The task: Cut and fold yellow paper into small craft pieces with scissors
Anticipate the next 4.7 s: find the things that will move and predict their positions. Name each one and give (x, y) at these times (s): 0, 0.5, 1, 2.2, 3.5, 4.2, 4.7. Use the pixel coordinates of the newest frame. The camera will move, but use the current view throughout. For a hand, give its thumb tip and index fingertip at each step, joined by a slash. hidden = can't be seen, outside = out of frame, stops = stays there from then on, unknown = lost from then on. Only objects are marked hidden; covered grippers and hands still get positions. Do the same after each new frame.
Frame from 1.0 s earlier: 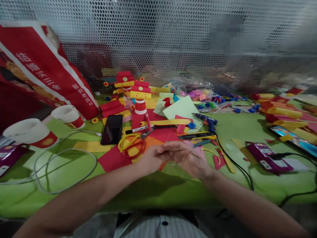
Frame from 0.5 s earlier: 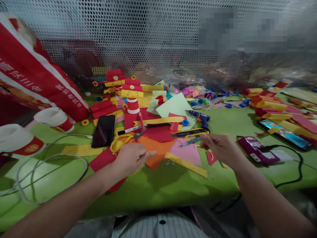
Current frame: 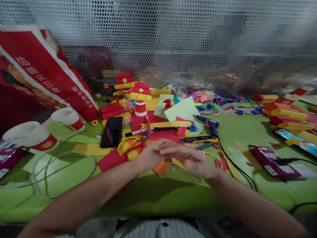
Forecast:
yellow paper strip: (167, 124) (167, 124) (161, 125) (156, 120) (148, 135) (153, 136) (157, 133)
left hand: (176, 156)/(178, 152) (149, 137)/(142, 146) (137, 138)/(133, 143) (155, 143)/(156, 143) (160, 149)/(159, 154) (161, 153)/(162, 152) (160, 150)/(156, 153)
right hand: (186, 168)/(162, 156) (182, 122)/(183, 129) (157, 126)/(157, 124) (158, 113)/(155, 113) (159, 147)/(162, 150) (156, 149)/(160, 151) (159, 147)/(160, 149)

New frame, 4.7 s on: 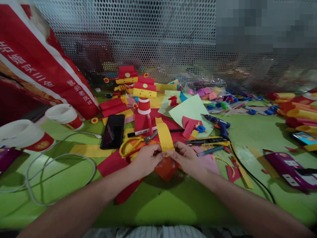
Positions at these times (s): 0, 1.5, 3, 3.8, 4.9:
left hand: (167, 155)/(163, 158) (155, 155)/(154, 161) (157, 155)/(152, 160) (163, 147)/(159, 153) (166, 148)/(160, 155)
right hand: (167, 152)/(167, 153) (152, 96)/(152, 95) (158, 102)/(159, 102) (167, 151)/(168, 154) (168, 148)/(167, 152)

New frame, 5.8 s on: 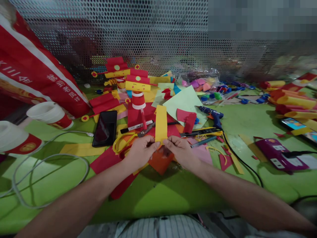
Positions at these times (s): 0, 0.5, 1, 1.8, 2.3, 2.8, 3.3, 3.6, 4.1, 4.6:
left hand: (159, 144)/(154, 150) (159, 144)/(154, 150) (161, 147)/(155, 152) (159, 143)/(156, 149) (161, 141)/(158, 146) (162, 141)/(157, 146) (162, 141)/(157, 146) (161, 139)/(158, 141) (161, 142)/(158, 143) (161, 143)/(161, 144)
right hand: (161, 141)/(161, 149) (162, 140)/(162, 149) (161, 142)/(163, 146) (160, 142)/(162, 146) (161, 142)/(162, 142) (162, 142)/(164, 143) (165, 137)/(166, 140) (163, 140)/(166, 142) (167, 143)/(164, 142) (167, 137)/(171, 139)

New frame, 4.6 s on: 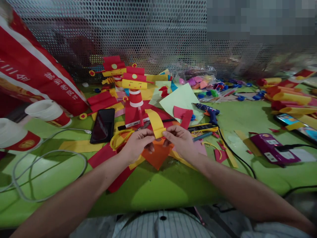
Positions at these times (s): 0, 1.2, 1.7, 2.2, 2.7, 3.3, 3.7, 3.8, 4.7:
right hand: (161, 132)/(166, 134) (160, 134)/(163, 137) (159, 137)/(161, 136) (161, 141)/(160, 137) (159, 138)/(161, 136) (167, 138)/(159, 134) (163, 137)/(161, 137) (163, 136)/(163, 136) (159, 139)/(161, 139)

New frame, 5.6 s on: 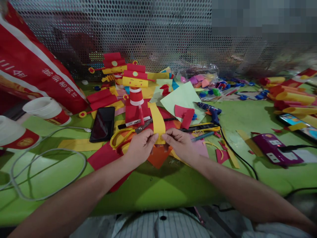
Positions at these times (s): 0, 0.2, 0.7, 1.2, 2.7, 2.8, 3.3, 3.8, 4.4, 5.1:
yellow paper strip: (158, 122) (161, 121) (159, 119) (170, 116) (179, 106) (179, 106) (179, 107) (176, 107) (176, 107) (172, 110)
scissors with yellow and red handles: (128, 136) (128, 136) (128, 136) (134, 135) (151, 134) stops
left hand: (158, 135)/(152, 145) (160, 136)/(154, 146) (160, 134)/(154, 145) (131, 141)/(130, 136) (142, 144)/(151, 130) (142, 144)/(152, 129) (142, 143)/(150, 129) (140, 143)/(150, 128) (139, 143)/(148, 131) (142, 143)/(152, 130)
right hand: (160, 137)/(163, 141) (159, 138)/(161, 140) (160, 138)/(160, 139) (169, 125)/(170, 129) (178, 119)/(175, 122) (176, 120)/(175, 123) (175, 120)/(173, 124) (174, 121)/(173, 125) (174, 122)/(173, 126) (172, 123)/(169, 125)

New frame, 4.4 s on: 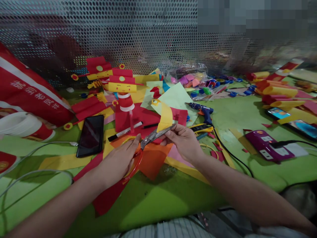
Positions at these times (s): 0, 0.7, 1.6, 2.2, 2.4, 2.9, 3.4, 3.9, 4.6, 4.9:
yellow paper strip: (165, 115) (162, 118) (164, 120) (161, 122) (159, 122) (158, 123) (156, 123) (155, 125) (152, 127) (155, 129)
left hand: (131, 155)/(140, 140) (134, 155)/(144, 139) (134, 157)/(144, 139) (128, 156)/(140, 138) (126, 156)/(140, 138) (125, 155)/(138, 139) (123, 154)/(138, 138) stops

